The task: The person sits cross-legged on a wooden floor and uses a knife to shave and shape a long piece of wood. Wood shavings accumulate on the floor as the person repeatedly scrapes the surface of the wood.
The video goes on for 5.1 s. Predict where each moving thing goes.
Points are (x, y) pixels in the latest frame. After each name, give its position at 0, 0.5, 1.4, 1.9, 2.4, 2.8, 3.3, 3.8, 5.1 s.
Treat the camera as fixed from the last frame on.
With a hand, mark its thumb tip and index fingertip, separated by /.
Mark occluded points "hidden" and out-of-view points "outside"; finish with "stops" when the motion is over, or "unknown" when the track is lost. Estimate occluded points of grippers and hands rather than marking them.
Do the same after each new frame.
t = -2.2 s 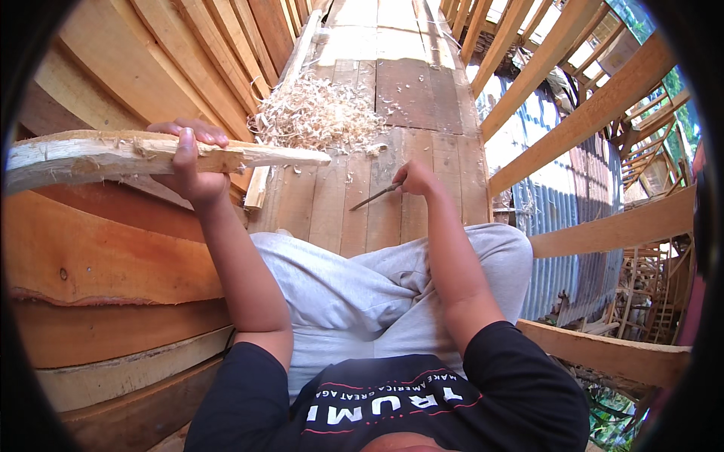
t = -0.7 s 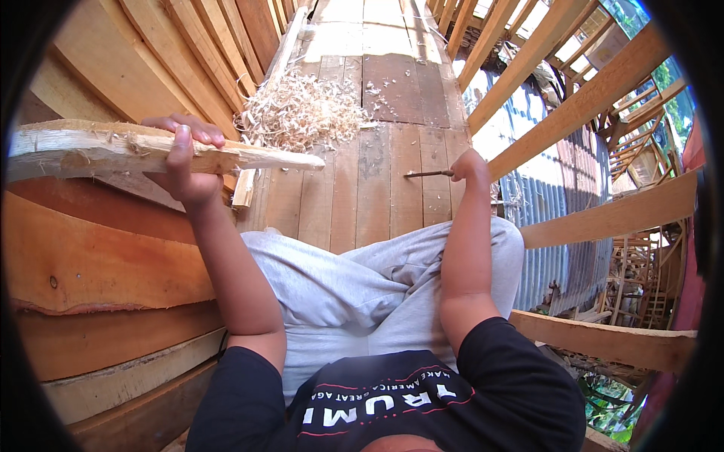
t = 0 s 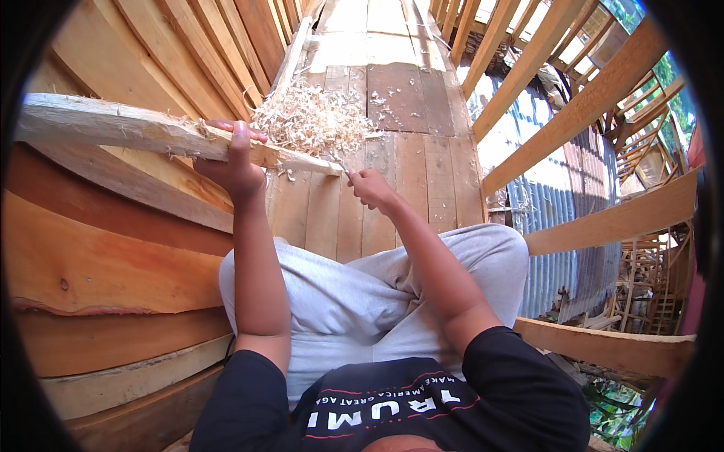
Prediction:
long tapered piece of wood: (187, 137) (185, 127) (171, 131) (168, 131) (170, 126) (181, 124) (182, 127) (184, 134) (183, 123)
narrow-bladed knife: (343, 166) (328, 155) (318, 156) (299, 154) (298, 158) (318, 164) (313, 164) (305, 167) (328, 166)
left hand: (241, 124)/(231, 126) (249, 124)/(236, 119) (209, 125)/(206, 121) (225, 127)/(215, 120) (234, 128)/(222, 118) (226, 125)/(219, 116) (215, 129)/(215, 116) (204, 131)/(208, 119) (216, 119)/(217, 110)
right hand: (353, 173)/(355, 189) (335, 170)/(341, 190) (330, 169)/(340, 192) (317, 168)/(325, 188) (315, 165)/(323, 185) (323, 169)/(330, 187) (319, 172)/(326, 188) (319, 172)/(326, 188) (332, 173)/(339, 189)

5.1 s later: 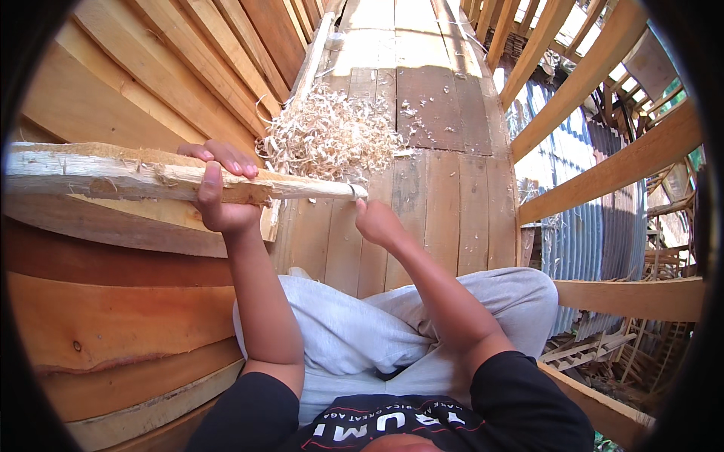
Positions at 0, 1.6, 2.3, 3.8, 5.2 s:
long tapered piece of wood: (170, 177) (175, 183) (170, 194) (156, 251) (163, 244)
narrow-bladed knife: (352, 189) (343, 177) (392, 181) (360, 232) (402, 185)
left hand: (208, 170)/(209, 155) (210, 181)/(211, 159) (210, 183)/(207, 164) (139, 257)/(126, 216) (146, 249)/(134, 207)
right hand: (356, 199)/(363, 214) (352, 191)/(368, 213) (390, 164)/(398, 191) (385, 223)/(376, 212) (423, 199)/(420, 186)

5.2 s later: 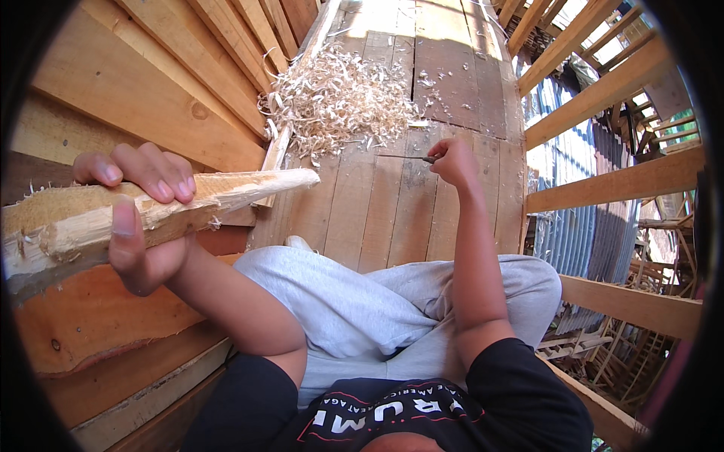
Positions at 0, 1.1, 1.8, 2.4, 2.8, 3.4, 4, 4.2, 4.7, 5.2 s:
long tapered piece of wood: (147, 215) (172, 135) (170, 111) (164, 93) (173, 61) (151, 98) (205, 27) (239, 10) (192, 23) (181, 67)
narrow-bladed knife: (412, 157) (350, 162) (336, 151) (354, 165) (355, 164) (373, 169) (356, 119) (371, 111) (343, 140) (382, 142)
left hand: (125, 222)/(111, 164) (220, 106)/(204, 100) (201, 65)/(164, 88) (252, 69)/(199, 66) (277, 100)/(242, 60) (283, 82)/(261, 82) (339, 55)/(319, 57) (360, 47)/(339, 46) outside (229, 36)/(249, 36)
right hand: (433, 174)/(431, 160) (355, 169)/(356, 193) (343, 163)/(347, 187) (359, 171)/(365, 191) (361, 170)/(365, 191) (371, 172)/(374, 189) (368, 150)/(360, 174) (378, 143)/(372, 175) (366, 167)/(358, 186) (389, 152)/(371, 172)

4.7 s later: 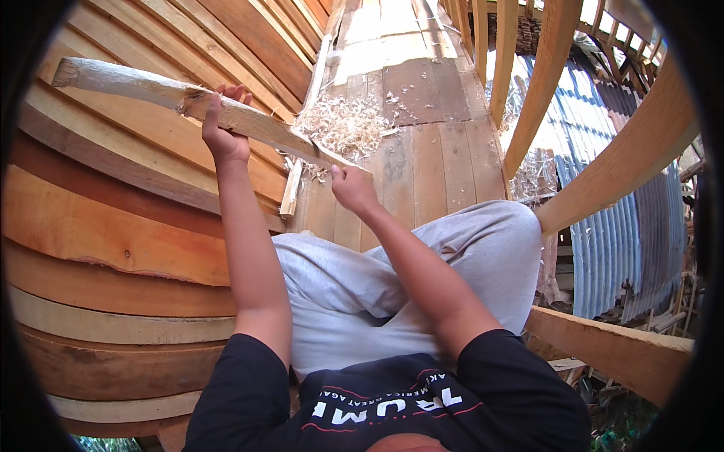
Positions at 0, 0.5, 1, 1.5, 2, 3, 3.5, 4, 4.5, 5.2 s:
long tapered piece of wood: (209, 106) (207, 122) (218, 103) (224, 100) (230, 97) (224, 106) (228, 99) (224, 101) (214, 113) (222, 111)
narrow-bladed knife: (320, 154) (358, 152) (326, 130) (332, 131) (334, 130) (326, 134) (348, 133) (349, 140) (330, 145) (351, 140)
left hand: (218, 94)/(227, 88) (220, 109)/(229, 107) (236, 89)/(244, 91) (239, 86)/(249, 88) (249, 87)/(257, 86) (240, 94)/(249, 92) (244, 89)/(252, 88) (244, 92)/(252, 90) (229, 99)/(238, 97) (239, 99)/(247, 95)
right hand: (338, 167)/(341, 184) (362, 157)/(358, 177) (336, 146)/(342, 171) (340, 148)/(344, 170) (342, 147)/(345, 166) (332, 145)/(337, 164) (350, 152)/(351, 167) (355, 157)/(356, 176) (340, 155)/(344, 175) (357, 158)/(361, 178)

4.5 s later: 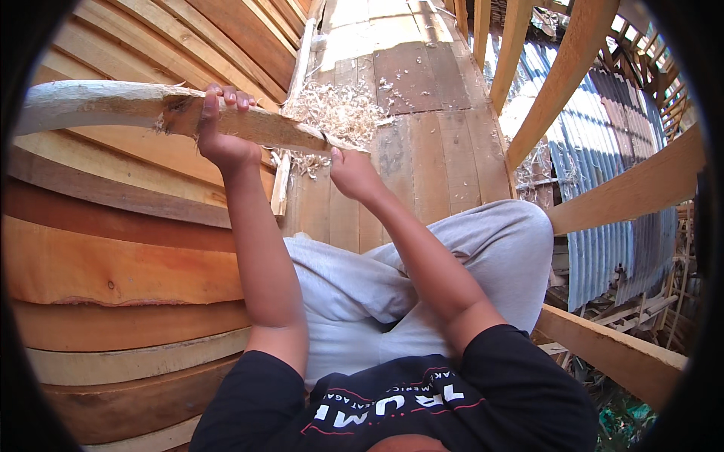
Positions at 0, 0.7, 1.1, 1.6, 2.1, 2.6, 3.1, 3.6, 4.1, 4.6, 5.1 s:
long tapered piece of wood: (190, 113) (199, 110) (211, 90) (203, 92) (190, 114) (180, 168) (178, 171) stops
narrow-bladed knife: (325, 137) (347, 131) (354, 134) (350, 135) (323, 128) (320, 152) (339, 140) (343, 150) (329, 156) (323, 153) (361, 150)
left hand: (207, 94)/(218, 91) (220, 94)/(229, 88) (235, 75)/(243, 71) (225, 78)/(236, 73) (211, 99)/(220, 92) (184, 160)/(194, 147) (180, 165)/(190, 152) (179, 170)/(188, 156) stops
right hand: (336, 148)/(340, 170) (355, 150)/(358, 171) (362, 152)/(363, 169) (356, 151)/(357, 168) (339, 145)/(345, 171) (330, 160)/(337, 177) (350, 155)/(362, 174) (347, 159)/(357, 175) (338, 163)/(351, 177) (333, 160)/(346, 179) (360, 155)/(374, 173)

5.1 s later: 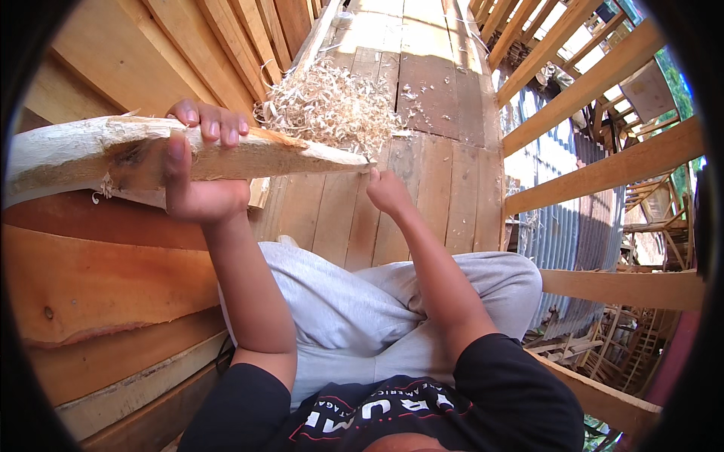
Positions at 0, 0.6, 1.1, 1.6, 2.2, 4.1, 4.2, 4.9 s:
long tapered piece of wood: (158, 153) (150, 158) (154, 155) (155, 151) (153, 157) (160, 146) (157, 149) (155, 171)
narrow-bladed knife: (368, 159) (339, 158) (324, 140) (335, 136) (354, 159) (381, 172) (379, 174) (318, 158)
left hand: (169, 149)/(188, 120) (164, 156)/(182, 128) (165, 154)/(185, 126) (170, 145)/(189, 117) (163, 154)/(181, 125) (169, 138)/(185, 117) (168, 139)/(184, 118) (163, 191)/(186, 154)
right hand: (367, 165)/(374, 188) (350, 167)/(357, 189) (344, 167)/(352, 191) (346, 160)/(355, 186) (360, 169)/(365, 191) (379, 177)/(383, 191) (376, 178)/(380, 192) (334, 166)/(346, 191)

